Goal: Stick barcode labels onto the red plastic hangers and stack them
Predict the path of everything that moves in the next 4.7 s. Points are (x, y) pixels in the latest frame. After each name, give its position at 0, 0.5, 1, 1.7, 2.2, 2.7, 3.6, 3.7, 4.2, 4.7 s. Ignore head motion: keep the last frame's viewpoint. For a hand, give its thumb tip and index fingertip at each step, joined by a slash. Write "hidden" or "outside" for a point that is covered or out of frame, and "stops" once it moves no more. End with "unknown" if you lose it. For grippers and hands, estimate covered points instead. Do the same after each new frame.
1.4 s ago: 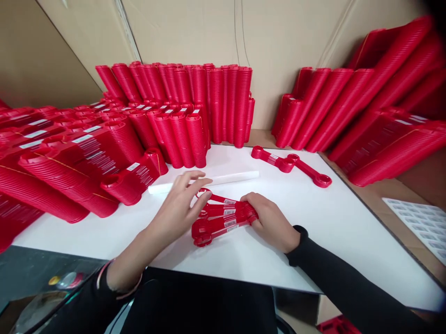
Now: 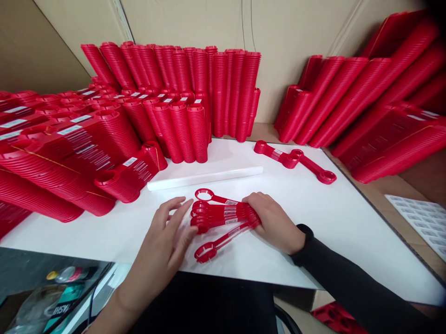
bunch of labeled red plastic hangers: (224, 218) (221, 226) (223, 229) (215, 231) (226, 222) (284, 159) (279, 148) stops
left hand: (195, 228)/(196, 202) (212, 251)/(204, 203) (205, 236)/(209, 223) (203, 238)/(207, 224) (215, 237)/(210, 221) (257, 170)/(246, 160) (262, 192)/(265, 191) (262, 192)/(265, 192) (263, 194)/(266, 193) (264, 196)/(269, 195)
right hand: (245, 214)/(242, 211) (252, 223)/(235, 212) (246, 245)/(232, 219) (226, 234)/(226, 232) (242, 223)/(230, 214) (282, 170)/(290, 173) (275, 148)/(280, 148) (275, 148)/(281, 149) (282, 150)/(293, 148) (285, 152)/(290, 152)

